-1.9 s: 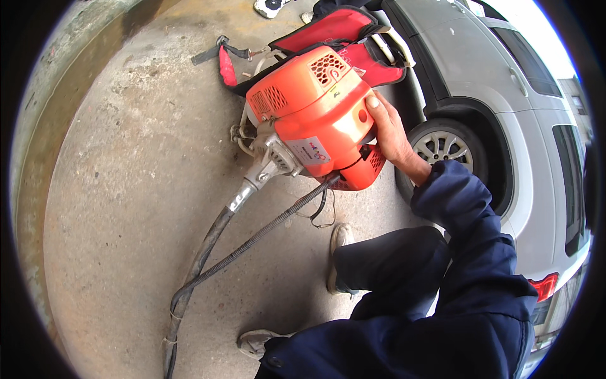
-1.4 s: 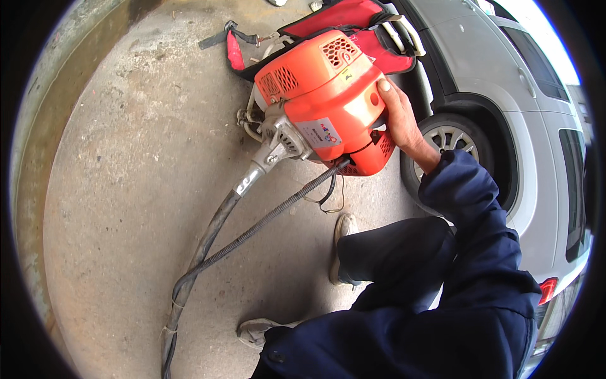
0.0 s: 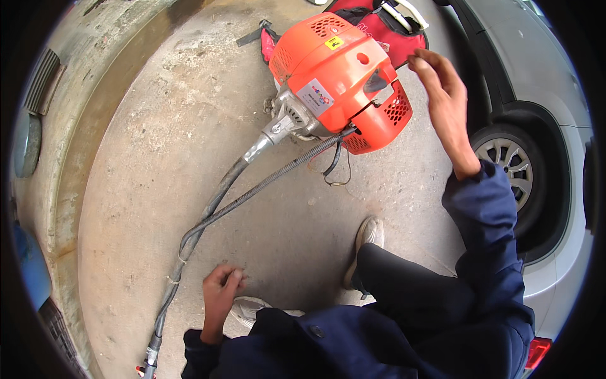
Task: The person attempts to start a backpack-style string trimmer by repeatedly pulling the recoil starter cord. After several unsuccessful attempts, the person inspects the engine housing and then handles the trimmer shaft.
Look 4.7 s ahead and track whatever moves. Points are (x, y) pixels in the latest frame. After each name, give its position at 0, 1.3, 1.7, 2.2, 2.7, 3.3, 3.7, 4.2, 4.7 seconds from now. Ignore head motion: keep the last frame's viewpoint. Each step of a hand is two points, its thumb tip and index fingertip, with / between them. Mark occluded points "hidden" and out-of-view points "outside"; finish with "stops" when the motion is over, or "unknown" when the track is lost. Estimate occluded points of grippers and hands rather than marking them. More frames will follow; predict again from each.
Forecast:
thin engine wires with connector: (339, 183) (336, 182) (335, 182) (335, 180) (333, 180) (331, 180) (330, 180) (334, 182) (342, 164)
left hand: (236, 271)/(239, 271) (325, 179)/(326, 183) (328, 180)/(326, 182) (326, 179)/(324, 181) (325, 179)/(322, 180) (324, 180)/(321, 180) (323, 179)/(319, 181) (328, 181)/(324, 187) (334, 176)/(330, 181)
right hand: (417, 64)/(412, 60) (344, 175)/(345, 188) (342, 176)/(344, 188) (340, 173)/(343, 186) (337, 173)/(344, 186) (335, 171)/(339, 186) (335, 174)/(339, 186) (339, 177)/(339, 184) (361, 157)/(363, 168)

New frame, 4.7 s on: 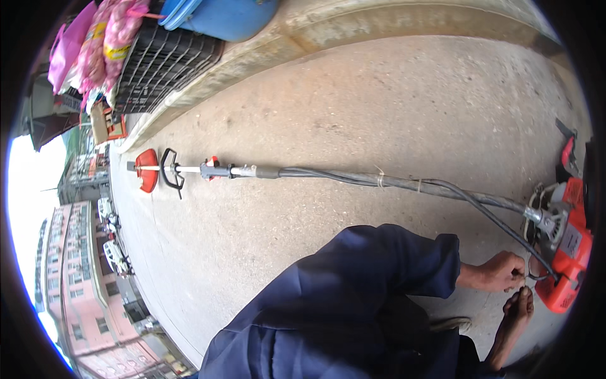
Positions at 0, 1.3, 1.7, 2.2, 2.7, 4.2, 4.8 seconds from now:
orange backpack string trimmer: (388, 181) (240, 165) (238, 158) (235, 146) (233, 158) (252, 152) (252, 152)
left hand: (518, 280)/(514, 279) (226, 175)/(234, 168) (231, 163)/(235, 164) (214, 167)/(225, 160) (183, 172)/(187, 156) (198, 161)/(207, 154) (198, 162)/(207, 155)
right hand: (530, 291)/(522, 296) (365, 180)/(352, 154) (292, 183)/(285, 156) (287, 164)/(289, 155) (280, 177)/(284, 168) (299, 170)/(301, 160) (298, 169)/(301, 159)

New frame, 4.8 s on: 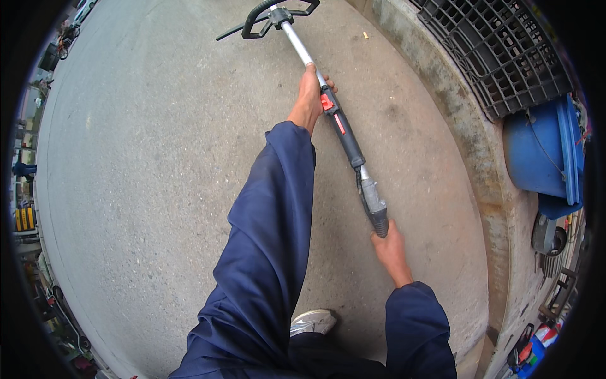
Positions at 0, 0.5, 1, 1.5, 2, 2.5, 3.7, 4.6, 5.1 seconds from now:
left hand: (308, 64)/(324, 75) (304, 67)/(324, 76) (307, 85)/(315, 83) (317, 102)/(321, 88) (316, 102)/(322, 88) (317, 101)/(322, 89) (320, 98)/(334, 107) stops

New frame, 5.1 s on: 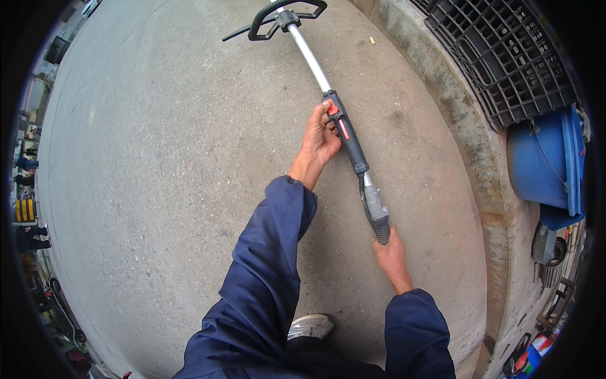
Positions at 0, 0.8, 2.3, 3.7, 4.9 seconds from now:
orange backpack string trimmer: (348, 137) (340, 139) (356, 153) (343, 139) (340, 131)
left hand: (327, 102)/(339, 112) (322, 104)/(318, 108) (336, 129)/(328, 111) (334, 93)/(338, 104) (340, 97)/(339, 111)
right hand: (375, 239)/(384, 233) (369, 240)/(379, 227) (384, 250)/(391, 238) (346, 127)/(362, 131) (335, 114)/(349, 129)

